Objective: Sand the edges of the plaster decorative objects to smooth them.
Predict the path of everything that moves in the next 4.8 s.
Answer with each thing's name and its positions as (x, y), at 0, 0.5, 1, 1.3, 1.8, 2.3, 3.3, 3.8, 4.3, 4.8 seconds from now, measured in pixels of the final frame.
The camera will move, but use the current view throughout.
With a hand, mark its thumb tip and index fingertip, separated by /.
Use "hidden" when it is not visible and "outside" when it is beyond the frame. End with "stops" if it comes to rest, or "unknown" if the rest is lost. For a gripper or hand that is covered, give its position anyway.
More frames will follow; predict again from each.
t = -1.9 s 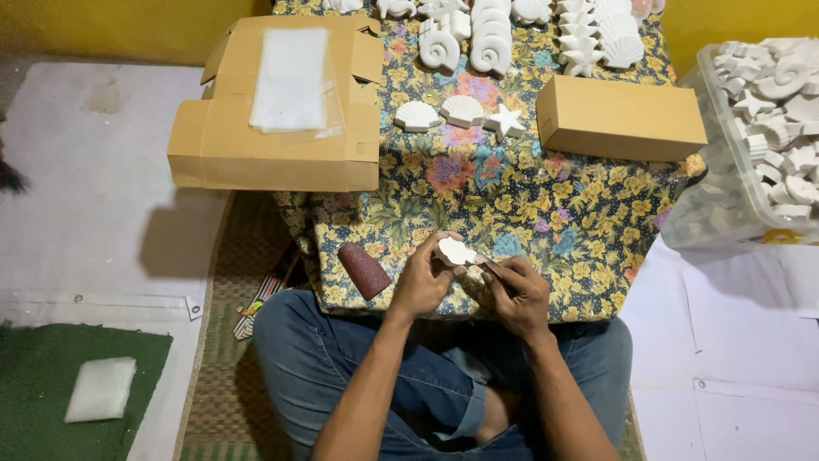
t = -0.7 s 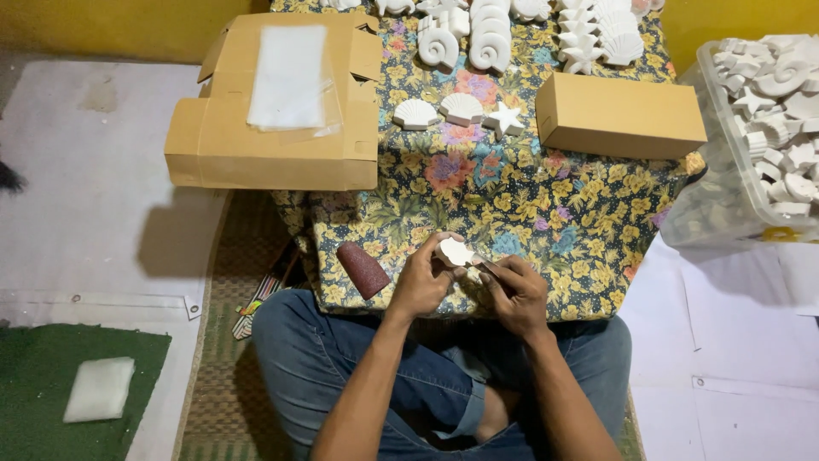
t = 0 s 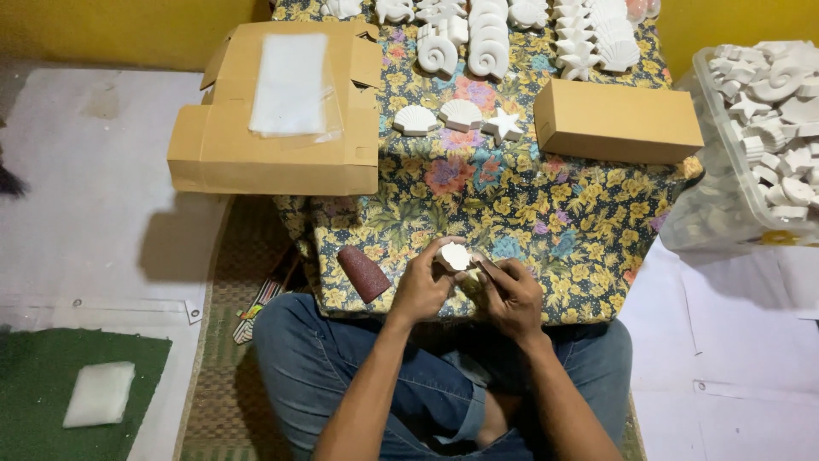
small folded sandpaper strip: (482, 269) (474, 267) (474, 263) (472, 265) (474, 262) (477, 263) (468, 264) (466, 266) (464, 262) (470, 258)
left hand: (464, 275)/(462, 242) (467, 279)/(467, 236) (454, 277)/(463, 232) (451, 278)/(462, 231) (456, 280)/(464, 230) (454, 280)/(465, 231) (460, 274)/(456, 259) stops
right hand: (482, 270)/(480, 268) (479, 276)/(471, 266) (479, 269)/(474, 258) (477, 272)/(471, 260) (479, 269)/(475, 260) (483, 269)/(475, 261) (473, 274)/(466, 264) (468, 274)/(469, 273) (467, 272)/(463, 268) (474, 266)/(469, 264)

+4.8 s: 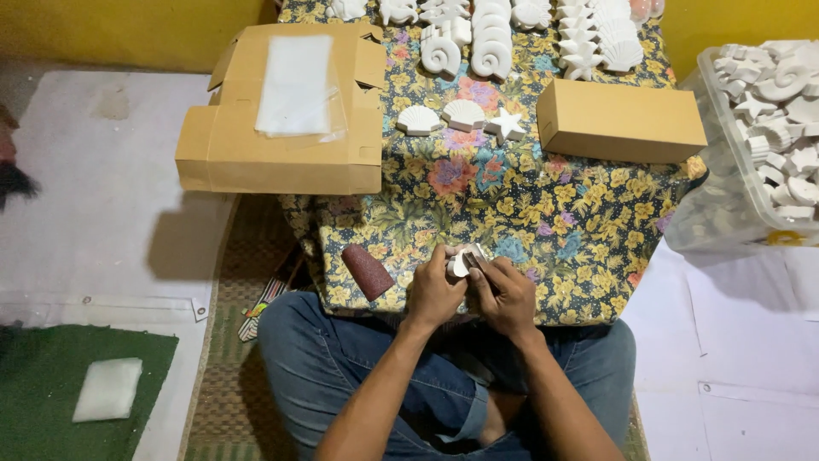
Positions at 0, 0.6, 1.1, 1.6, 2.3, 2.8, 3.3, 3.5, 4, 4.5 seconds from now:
left hand: (463, 277)/(454, 260) (463, 276)/(454, 257) (460, 277)/(454, 258) (461, 276)/(453, 258) (463, 273)/(454, 261) (462, 274)/(454, 261) (462, 274)/(454, 257) (463, 278)/(456, 258) (465, 276)/(463, 251) (469, 278)/(461, 240)

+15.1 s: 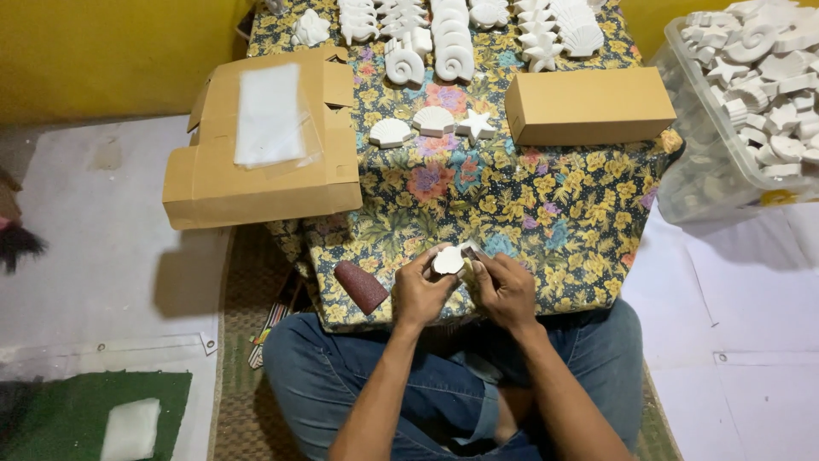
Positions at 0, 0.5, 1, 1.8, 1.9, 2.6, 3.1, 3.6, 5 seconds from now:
small folded sandpaper strip: (470, 256) (466, 259) (458, 263) (460, 262) (452, 262) (463, 268) (455, 271) (451, 265) (461, 277)
right hand: (478, 263)/(473, 259) (473, 264)/(470, 264) (465, 269)/(461, 266) (465, 267)/(463, 258) (462, 272)/(457, 265) (471, 273)/(467, 271) (461, 278)/(457, 275) (457, 279)/(451, 270) (472, 283)/(468, 284)

